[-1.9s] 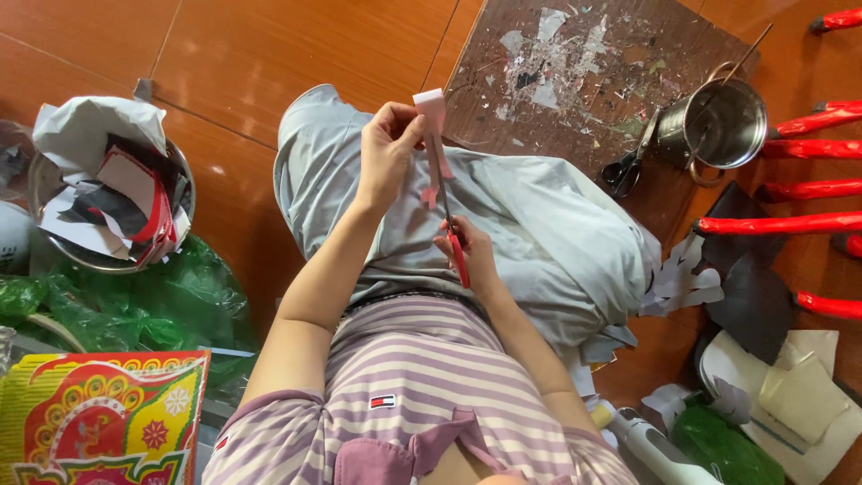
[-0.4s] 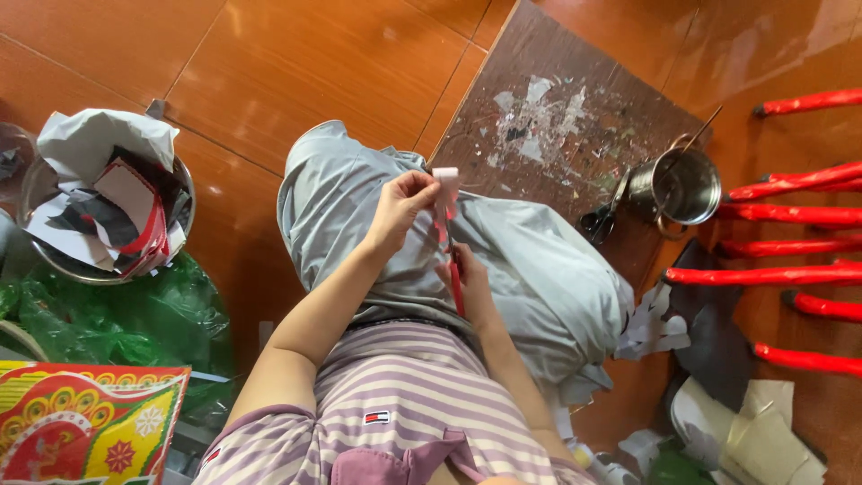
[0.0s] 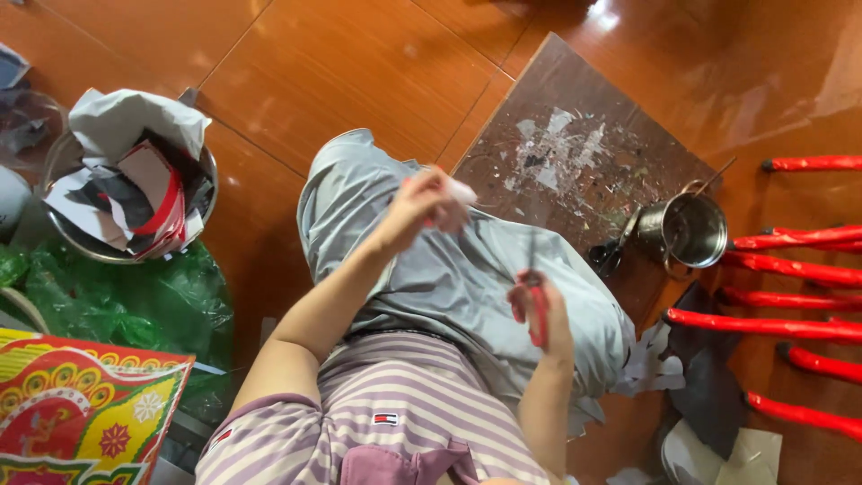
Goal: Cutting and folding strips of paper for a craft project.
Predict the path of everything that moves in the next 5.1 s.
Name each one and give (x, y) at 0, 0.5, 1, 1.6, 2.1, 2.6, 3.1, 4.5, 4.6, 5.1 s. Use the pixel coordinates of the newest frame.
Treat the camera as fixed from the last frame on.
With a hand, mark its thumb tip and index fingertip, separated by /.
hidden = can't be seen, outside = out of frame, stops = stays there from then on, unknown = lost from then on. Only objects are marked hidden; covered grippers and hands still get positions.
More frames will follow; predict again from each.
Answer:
red-handled scissors: (533, 280) (527, 217) (535, 179) (551, 217) (646, 239) (680, 271) (593, 221) stops
zigzag-edged white paper strip: (455, 193) (504, 241) (423, 101) (258, 119) (270, 127) stops
left hand: (447, 194)/(448, 198) (497, 262)/(500, 246) (374, 147)/(384, 128) (299, 117)/(284, 112) (355, 139)/(339, 137) (498, 311)/(519, 291) (496, 307)/(517, 292) (344, 179)/(345, 182) (326, 180)/(325, 182) (309, 219)/(297, 205)
right hand: (522, 286)/(519, 277) (505, 246)/(518, 227) (531, 194)/(548, 183) (551, 233)/(561, 225) (626, 256)/(643, 249) (618, 247)/(635, 243) (616, 321)/(627, 325) (533, 228)/(533, 235) (537, 231)/(539, 235) (562, 215)/(563, 221)

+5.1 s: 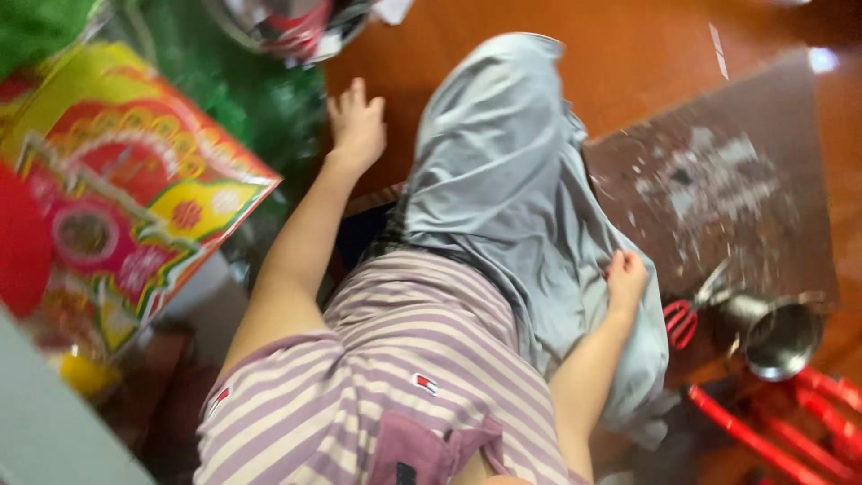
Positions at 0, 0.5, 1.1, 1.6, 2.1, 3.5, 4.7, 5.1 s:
wide folded white paper: hidden hidden hidden hidden outside (659, 172) (617, 196) (617, 196)
bunch of thin white paper strips: hidden hidden hidden hidden (271, 85) (379, 80) (436, 109) (478, 160)
left hand: (382, 126)/(377, 104) (359, 88)/(355, 86) (318, 45)/(329, 50) outside (350, 4)/(369, 8) (363, 55)/(338, 14) (449, 104)/(451, 81) (497, 127)/(512, 118)
right hand: (618, 250)/(615, 255) (614, 248)/(612, 254) (613, 252)/(610, 259) (607, 246)/(605, 252) (599, 239)/(597, 245) (603, 212)/(617, 196) (461, 128)/(473, 102) (534, 182)/(543, 172)

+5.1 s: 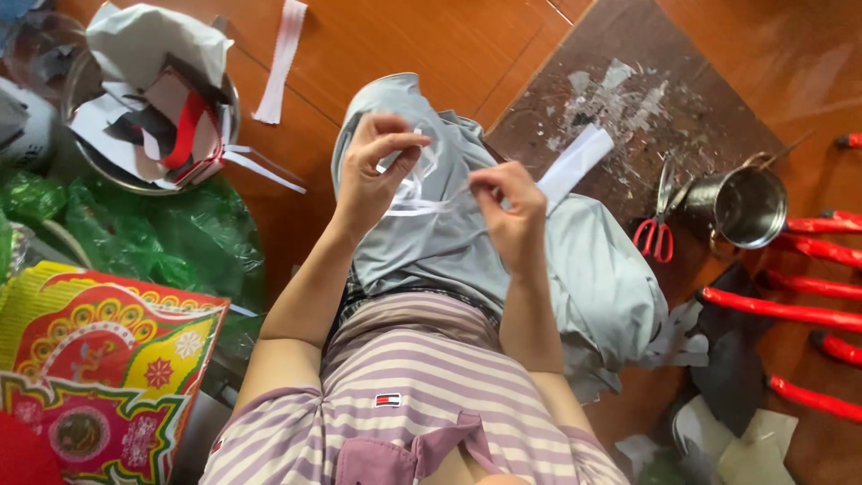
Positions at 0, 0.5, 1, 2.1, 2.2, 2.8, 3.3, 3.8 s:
bunch of thin white paper strips: (415, 186) (477, 218) (513, 196) (578, 176) (561, 170) (458, 191) (482, 186) (491, 187)
left hand: (419, 151)/(427, 139) (480, 192)/(507, 135) (503, 209)/(507, 211) (271, 124)/(210, 107) (264, 133)/(220, 107) (432, 223)/(453, 211) (463, 181)/(467, 148) (495, 191)/(498, 181)
right hand: (474, 184)/(476, 173) (498, 191)/(504, 169) (524, 190)/(526, 185) (611, 173)/(614, 176) (607, 173)/(610, 174) (471, 190)/(468, 187) (465, 210)/(463, 201) (501, 201)/(503, 188)

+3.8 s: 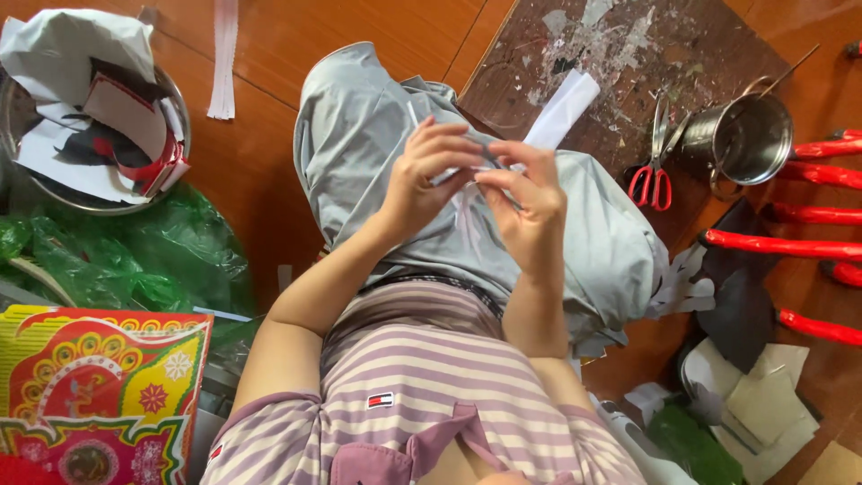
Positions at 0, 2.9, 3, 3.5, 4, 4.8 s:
bunch of thin white paper strips: (467, 175) (281, 99) stops
pile of white, black and red paper pieces: (102, 137) hidden (164, 194) (147, 178) stops
right hand: (480, 187)/(480, 175) (383, 218)/(373, 214) (383, 217)/(372, 213) (381, 215)/(371, 210) stops

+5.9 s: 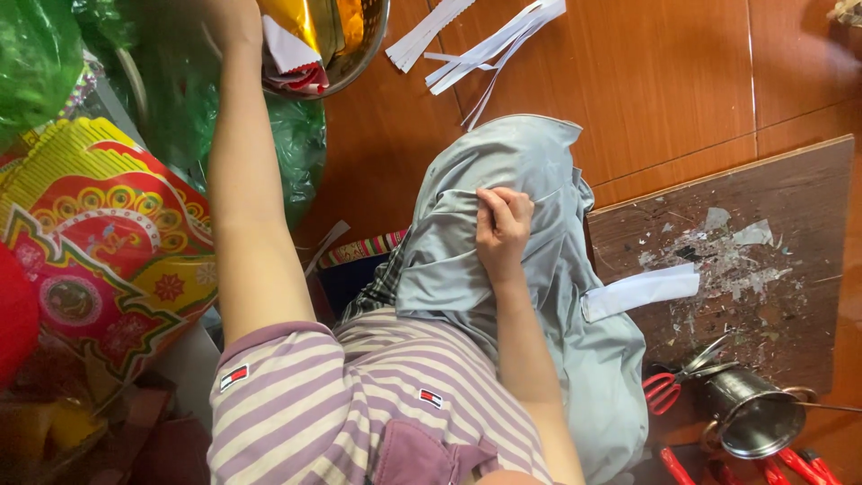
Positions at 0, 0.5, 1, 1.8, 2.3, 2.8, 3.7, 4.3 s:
pile of white, black and red paper pieces: (292, 38) (311, 37) (323, 37) (366, 6) (358, 32) (360, 19) (342, 24) (331, 26)
left hand: outside (236, 1)/(234, 5) outside (389, 9)/outside (309, 24)/outside outside unknown

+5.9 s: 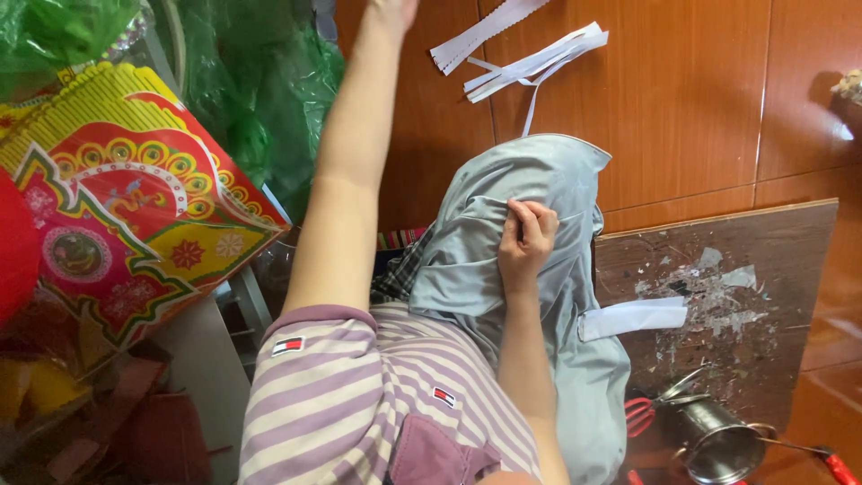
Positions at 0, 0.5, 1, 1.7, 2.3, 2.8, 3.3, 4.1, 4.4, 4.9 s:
zigzag-edged white paper strip: (486, 30) (486, 30) (486, 30) (486, 30) (486, 30) (486, 30) outside (564, 75) stops
wide folded white paper: (633, 318) (633, 318) (633, 318) (633, 318) (633, 318) (633, 318) (633, 318) (631, 323) (644, 299) (634, 263)
bunch of thin white paper strips: (535, 63) (535, 63) (535, 63) (535, 63) (580, 15) (567, 14) outside (565, 89) stops
right hand: (511, 209)/(511, 202) (511, 214)/(510, 206) (523, 211)/(522, 203) (516, 196)/(519, 186) (524, 186)/(530, 175) (525, 177)/(531, 166) (532, 182)/(540, 172) (589, 316)/(616, 324) (609, 311)/(637, 314) (599, 302)/(615, 279)

